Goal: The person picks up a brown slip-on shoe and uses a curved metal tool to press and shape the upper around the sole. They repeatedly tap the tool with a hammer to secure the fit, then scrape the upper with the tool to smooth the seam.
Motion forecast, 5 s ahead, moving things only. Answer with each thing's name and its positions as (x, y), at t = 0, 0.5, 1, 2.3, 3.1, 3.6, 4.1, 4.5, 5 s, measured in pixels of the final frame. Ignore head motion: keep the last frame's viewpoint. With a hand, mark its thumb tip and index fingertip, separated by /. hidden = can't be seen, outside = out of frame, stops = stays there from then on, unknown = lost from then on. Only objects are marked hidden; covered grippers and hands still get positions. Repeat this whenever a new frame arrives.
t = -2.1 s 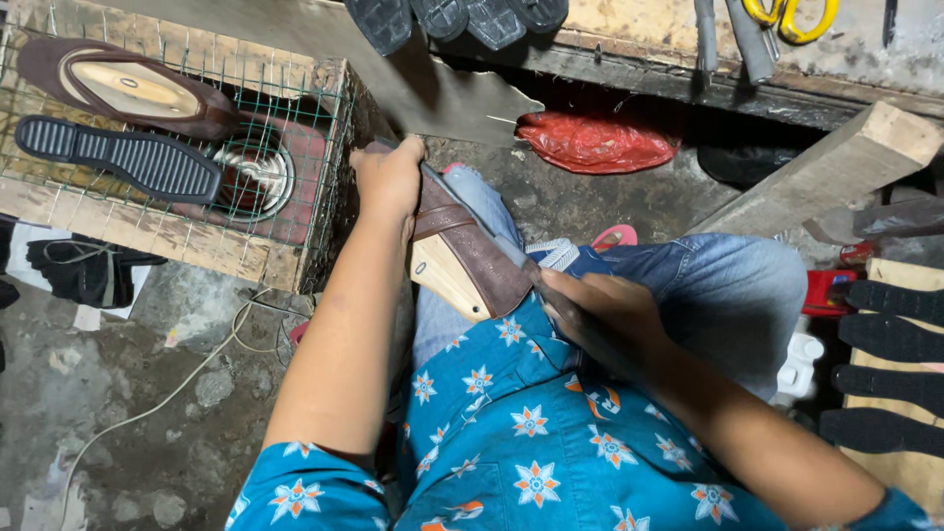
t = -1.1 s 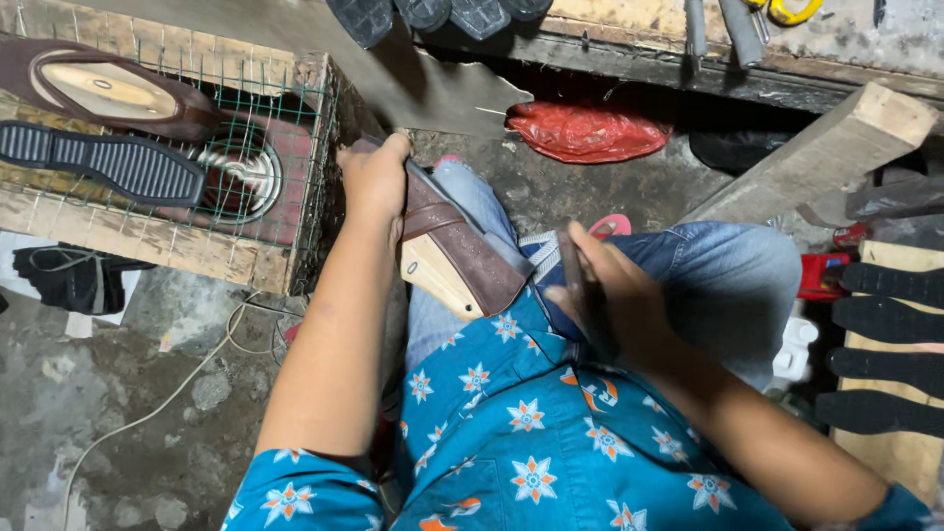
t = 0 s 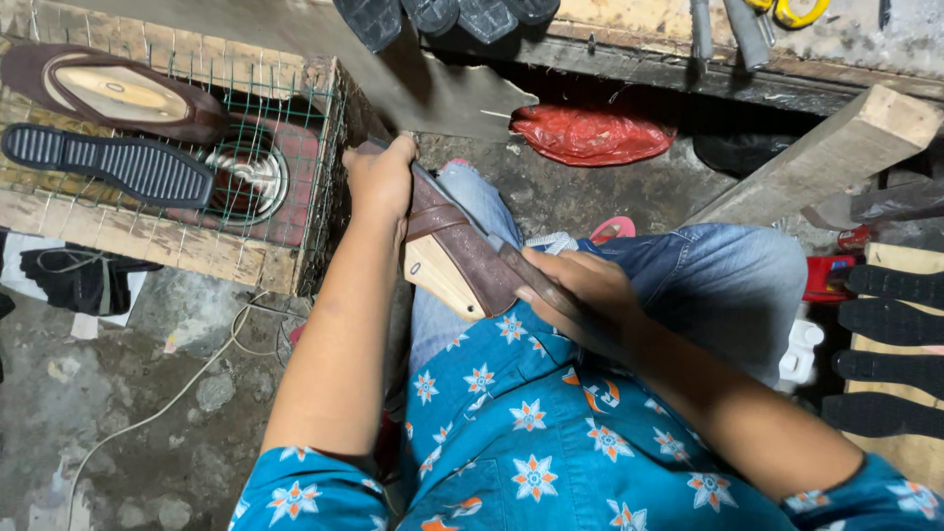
brown slip-on shoe on wooden last: (448, 243) (443, 241) (443, 244) (489, 298) (489, 291) (497, 296) stops
curved metal tool: (556, 295) (568, 312) (542, 265) (575, 331) (540, 289) (550, 277) (542, 259) (538, 250) (605, 311)
left hand: (408, 139)/(365, 145) (403, 142)/(388, 142) (402, 144)/(383, 143) (465, 197)/(410, 174) (474, 194)/(414, 166) (454, 180)/(442, 181) (455, 184)/(472, 199) (448, 180)/(470, 201) (427, 173)/(463, 202)
right hand: (527, 305)/(529, 256) (540, 312)/(534, 271) (511, 277)/(513, 228) (542, 326)/(542, 287) (512, 289)/(516, 251) (515, 275)/(514, 243) (517, 260)/(519, 222) (504, 252)/(502, 219) (568, 316)/(565, 267)

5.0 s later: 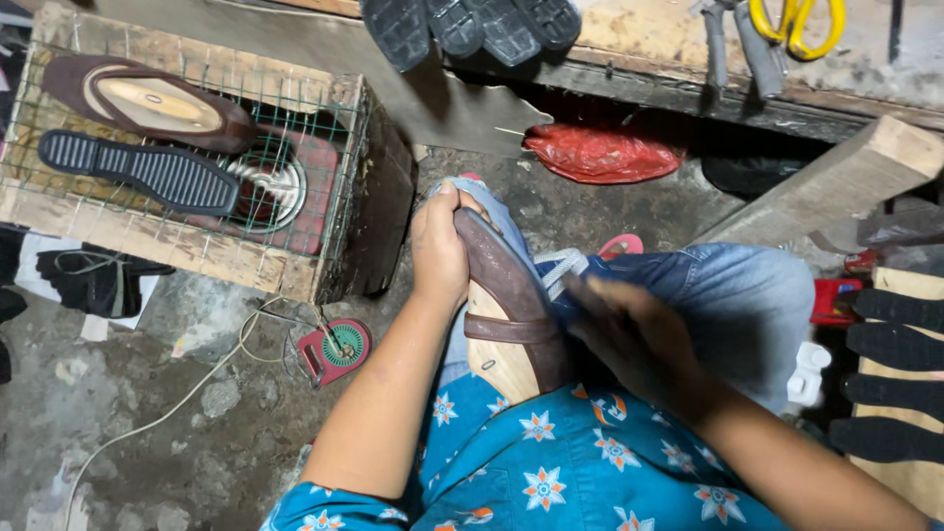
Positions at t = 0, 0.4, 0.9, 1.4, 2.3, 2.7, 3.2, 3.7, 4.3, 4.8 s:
brown slip-on shoe on wooden last: (510, 310) (515, 307) (516, 327) (542, 339) (585, 295) (567, 285) (564, 284) (562, 288) (554, 294) (561, 289)
curved metal tool: (615, 327) (543, 225) (601, 347) (678, 342) (704, 337) (725, 380) (722, 389) (704, 368) (698, 362) (672, 360)
left hand: (443, 188)/(477, 216) (451, 177)/(483, 210) (477, 185)/(511, 233) (592, 328)/(542, 252) (614, 349)/(618, 251) (600, 341)/(627, 277) (600, 331)/(624, 282) (602, 338)/(620, 274) (503, 217)/(479, 209) (530, 202)/(483, 195)
right hand: (579, 331)/(577, 283) (499, 227)/(515, 181) (548, 326)/(568, 280) (622, 339)/(629, 289) (645, 351)/(677, 274) (681, 383)/(699, 337) (689, 377)/(686, 333) (673, 364)/(657, 321) (669, 361)/(646, 311) (644, 356)/(630, 313)

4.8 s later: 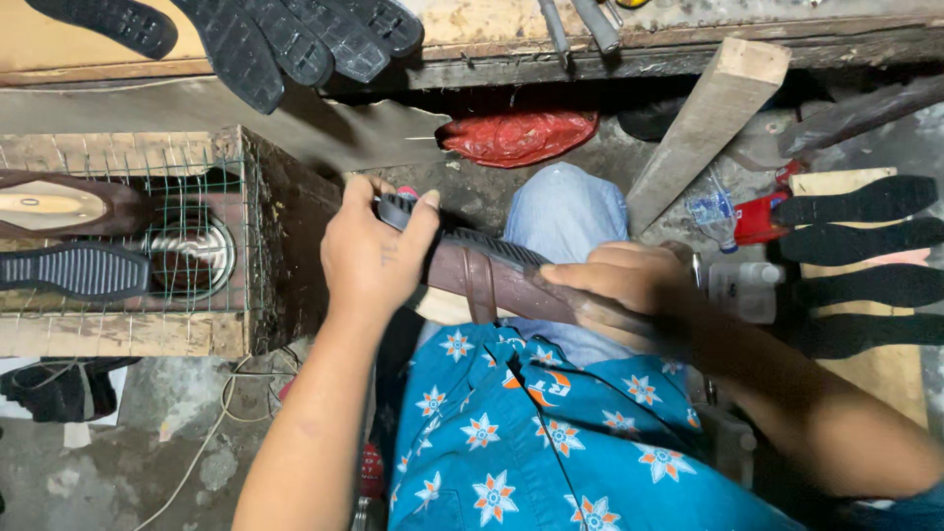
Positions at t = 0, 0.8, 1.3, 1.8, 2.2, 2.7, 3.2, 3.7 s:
curved metal tool: (608, 311) (596, 314) (611, 327) (650, 346) (559, 288) (566, 287) (533, 292) (500, 264)
left hand: (433, 201)/(391, 206) (463, 199)/(418, 201) (449, 203)/(410, 201) (426, 213)/(407, 226) (438, 215)/(416, 226) (436, 209)/(435, 231) (425, 202)/(439, 226) (421, 200)/(443, 218)
right hand: (584, 315)/(557, 278) (575, 312)/(546, 275) (585, 317)/(559, 282) (613, 324)/(594, 303) (536, 288)/(503, 255) (544, 288)/(518, 261) (503, 281)/(477, 251) (476, 267)/(450, 235)

